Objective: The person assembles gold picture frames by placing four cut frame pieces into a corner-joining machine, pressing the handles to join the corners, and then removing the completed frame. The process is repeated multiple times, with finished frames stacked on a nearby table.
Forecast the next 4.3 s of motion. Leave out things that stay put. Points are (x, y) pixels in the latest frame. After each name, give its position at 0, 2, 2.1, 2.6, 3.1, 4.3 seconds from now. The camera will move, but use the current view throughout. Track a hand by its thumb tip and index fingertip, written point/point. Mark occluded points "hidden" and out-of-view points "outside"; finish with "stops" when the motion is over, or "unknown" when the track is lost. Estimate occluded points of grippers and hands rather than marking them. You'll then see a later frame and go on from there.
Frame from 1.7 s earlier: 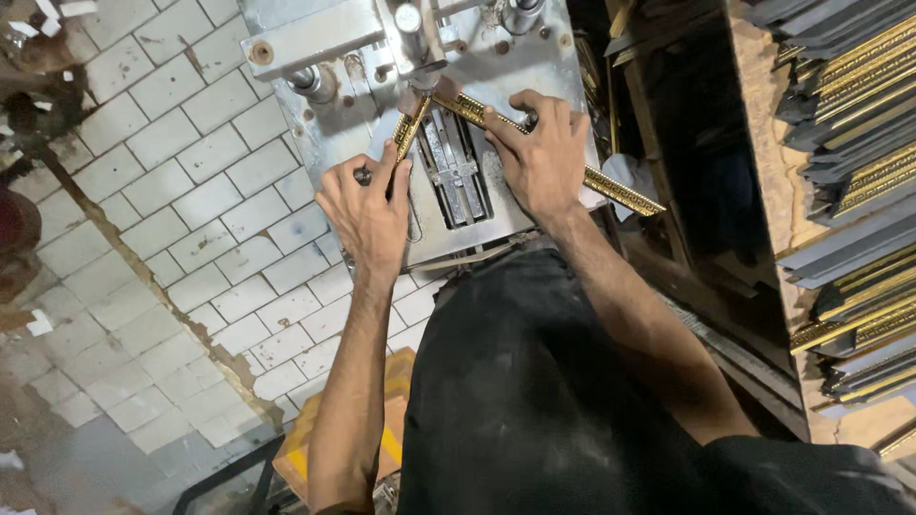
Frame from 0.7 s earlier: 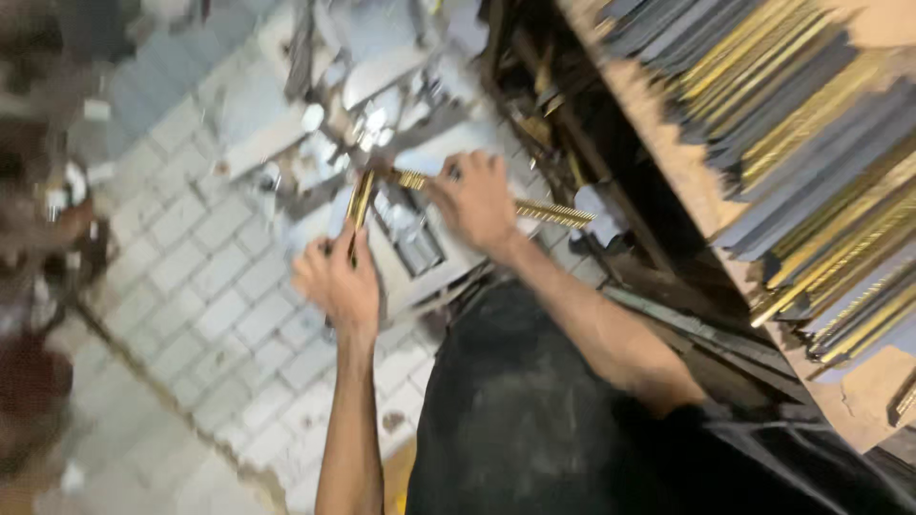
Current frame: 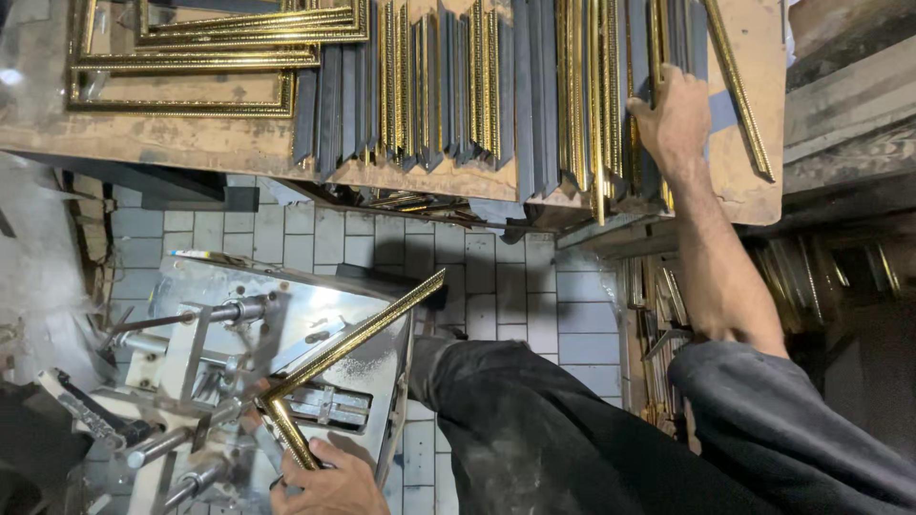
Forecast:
short gold frame strip: (296, 441) (261, 505) (278, 491) stops
long gold frame strip: (355, 336) (318, 399) (308, 416) stops
short gold frame strip: hidden hidden hidden (287, 513) (293, 453) (280, 424)
long gold frame strip: hidden hidden hidden (373, 331) (379, 318) (345, 323)
left hand: (316, 442)/(294, 464) (300, 404)/(266, 420) (336, 376)/(321, 379) (345, 509)/outside (323, 482)/(296, 476) (296, 425)/(279, 426)
right hand: (643, 94)/(664, 73) (351, 249)/(353, 234) (373, 251)/(373, 239) (392, 336)/(349, 337) (403, 341)/(353, 350) (317, 353)/(300, 350)

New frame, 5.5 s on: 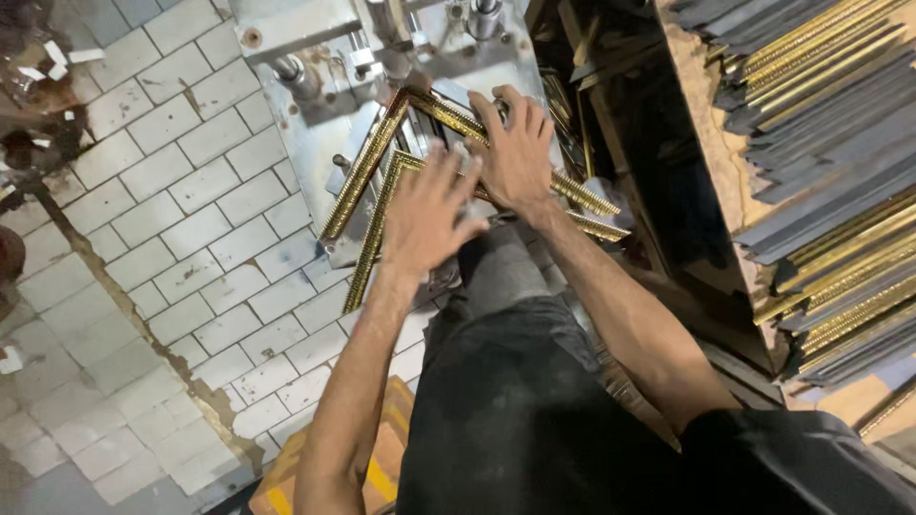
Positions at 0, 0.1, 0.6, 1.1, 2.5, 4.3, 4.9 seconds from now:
short gold frame strip: (372, 236) (366, 247) (340, 411) (345, 415) (376, 344) (322, 360) (452, 123)
long gold frame strip: (501, 197) (485, 231) (279, 293) (313, 242) (341, 168) (305, 265) (456, 268)
short gold frame strip: (364, 169) (373, 169) (391, 197) (696, 53) (472, 129) (467, 171) (377, 343)
long gold frame strip: (515, 153) (521, 186) (528, 146) (559, 220) (502, 271) (467, 293) (342, 207)
left hand: (484, 221)/(472, 162) (483, 243)/(481, 199) (280, 320)/(250, 307) (315, 289)/(299, 261) (390, 164)/(378, 148) (406, 109)/(404, 119) (381, 170)/(369, 151)
right hand: (471, 148)/(482, 101) (485, 164)/(495, 116) (421, 140)/(412, 134) (681, 11)/outside (462, 141)/(467, 128) (495, 175)/(479, 87) (462, 142)/(459, 120)

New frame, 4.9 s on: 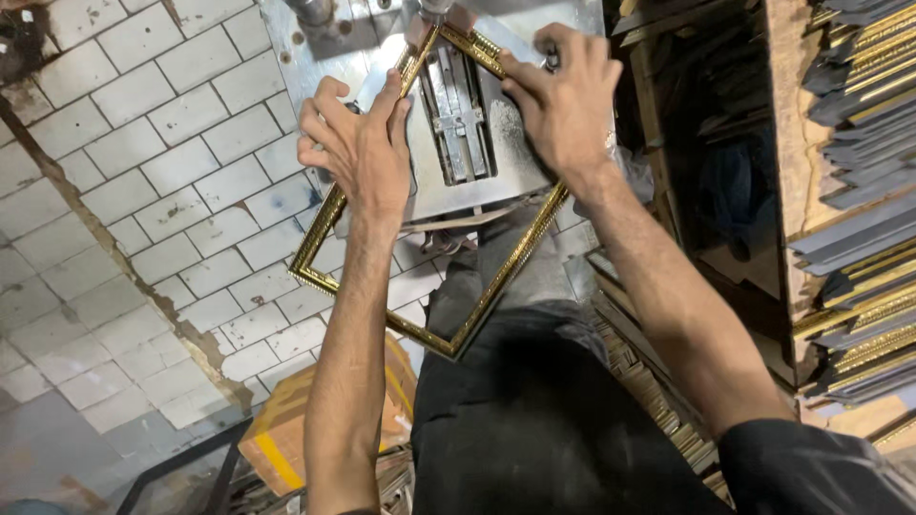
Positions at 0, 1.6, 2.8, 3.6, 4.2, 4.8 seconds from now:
short gold frame strip: (501, 64) (526, 132) hidden hidden hidden hidden
long gold frame strip: (515, 260) (468, 279) hidden hidden hidden hidden
short gold frame strip: (389, 319) (352, 313) hidden hidden hidden hidden
short gold frame strip: hidden hidden hidden (827, 137) (471, 122) (405, 114)
long gold frame strip: hidden hidden hidden hidden outside (652, 194)
left hand: (407, 115)/(395, 90) (346, 204)/(299, 215) (363, 159)/(320, 154) (547, 208)/(529, 144) (465, 184)/(464, 166) (387, 159)/(380, 131)
right hand: (508, 89)/(508, 61) (507, 273)/(490, 240) (887, 17)/outside (794, 170)/(795, 155) (891, 317)/outside (622, 202)/(619, 163)

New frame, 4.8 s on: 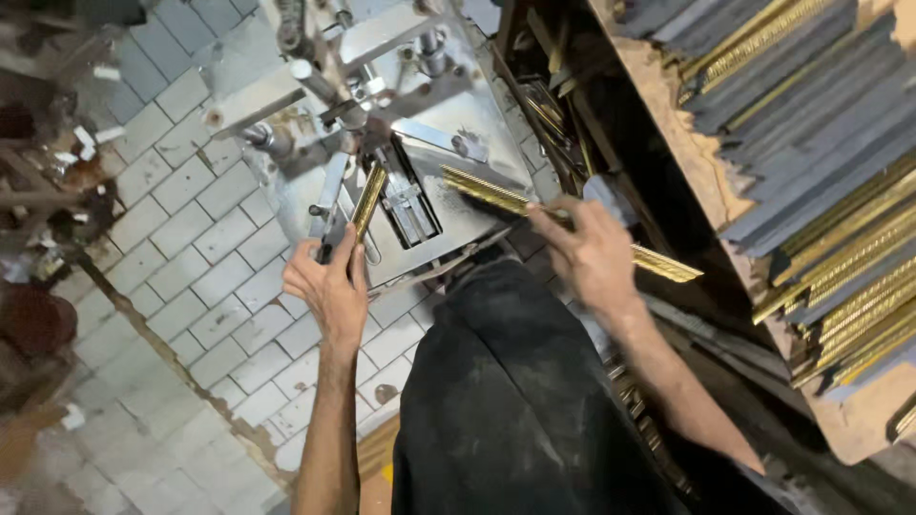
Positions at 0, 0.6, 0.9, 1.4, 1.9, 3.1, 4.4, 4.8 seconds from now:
short gold frame strip: (365, 207) (357, 185) (357, 182) (358, 191) (356, 192) (351, 220) (357, 227) (357, 227)
long gold frame strip: (570, 225) (487, 173) (488, 169) (487, 179) (486, 177) (472, 198) stops
short gold frame strip: hidden hidden hidden hidden hidden hidden (449, 292) (289, 289)
long gold frame strip: hidden hidden hidden hidden hidden outside (539, 269) (557, 234)
left hand: (358, 245)/(348, 225) (368, 203)/(352, 187) (366, 199)/(351, 184) (372, 207)/(359, 194) (375, 207)/(361, 194) (367, 243)/(345, 226) (427, 241)/(413, 229) (312, 319)/(306, 303)
right hand: (550, 236)/(533, 207) (439, 168)/(430, 148) (438, 165)/(429, 143) (439, 170)/(446, 162) (442, 170)/(452, 158) outside (540, 291)/(513, 294) (541, 246)/(530, 205)

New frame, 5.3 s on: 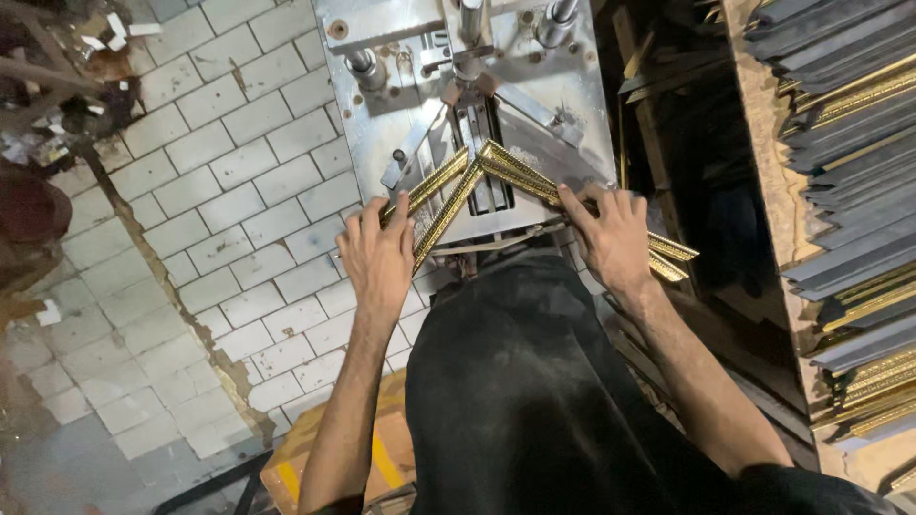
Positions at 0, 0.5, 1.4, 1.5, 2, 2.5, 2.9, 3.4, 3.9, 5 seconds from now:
short gold frame strip: (444, 222) (444, 222) (444, 222) (444, 222) (444, 222) (444, 222) (415, 240) (356, 372) (410, 334) (414, 326)
long gold frame strip: (572, 217) (572, 217) (572, 217) (572, 217) (572, 217) (572, 217) (550, 285) (333, 227) (407, 189) (408, 194)
short gold frame strip: (422, 190) (432, 140) (434, 149) (434, 147) (434, 143) (436, 141) (434, 162) (536, 95) (548, 153) (533, 137)
long gold frame strip: (590, 203) (589, 199) (571, 167) (569, 167) (570, 164) (571, 161) (564, 196) (609, 246) (549, 313) (543, 289)
left hand: (407, 225)/(400, 196) (437, 161)/(428, 139) (438, 167)/(430, 148) (438, 165)/(430, 149) (440, 160)/(430, 142) (439, 156)/(431, 138) (530, 257)/(534, 224) (319, 270)/(275, 249) (395, 222)/(395, 188) (443, 161)/(435, 143)
right hand: (574, 223)/(561, 184) (561, 210)/(545, 179) (527, 156)/(524, 134) (525, 152)/(523, 131) (520, 148)/(526, 133) (521, 144)/(529, 128) (547, 187)/(546, 134) (605, 118)/(599, 99) (573, 190)/(568, 165) (521, 146)/(540, 127)

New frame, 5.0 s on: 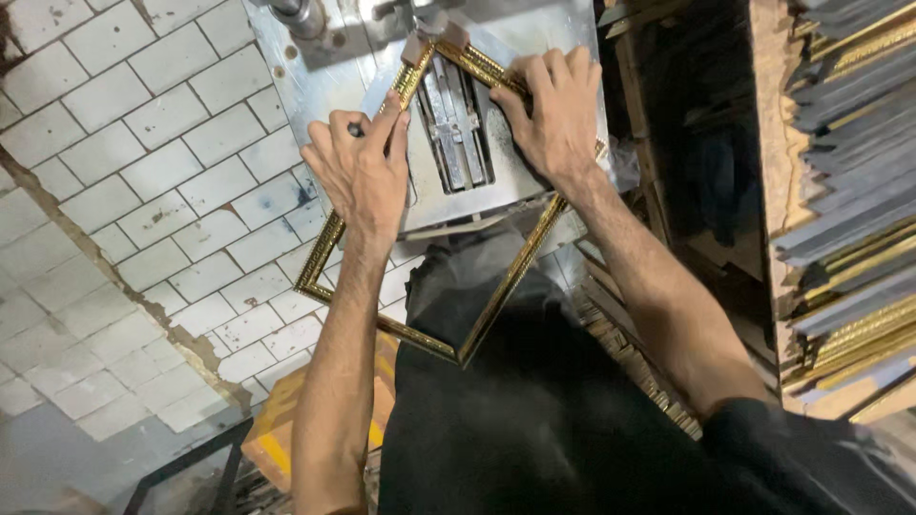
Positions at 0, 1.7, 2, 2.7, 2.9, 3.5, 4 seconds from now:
short gold frame strip: (386, 328) (440, 240) (294, 314) (525, 121) (514, 107) (505, 80) (504, 79)
long gold frame strip: (365, 169) (275, 336) (98, 265) (535, 289) (518, 268) stops
short gold frame strip: (508, 86) (81, 226) (29, 429) (395, 348) (380, 325) stops
long gold frame strip: (522, 260) (259, 124) (222, 415) (381, 179) (357, 170) (362, 160) (360, 156)
left hand: (403, 118)/(392, 96) (88, 346)/(107, 326) outside (408, 173)/(393, 145) (385, 150)/(374, 129) (403, 117)/(387, 94) (402, 112)/(373, 83)
right hand: (494, 96)/(516, 73) (490, 123)/(504, 55) (498, 122)/(497, 67) (507, 128)/(519, 105) (512, 114)/(508, 91) (503, 98)/(502, 70) (501, 95)/(498, 72)

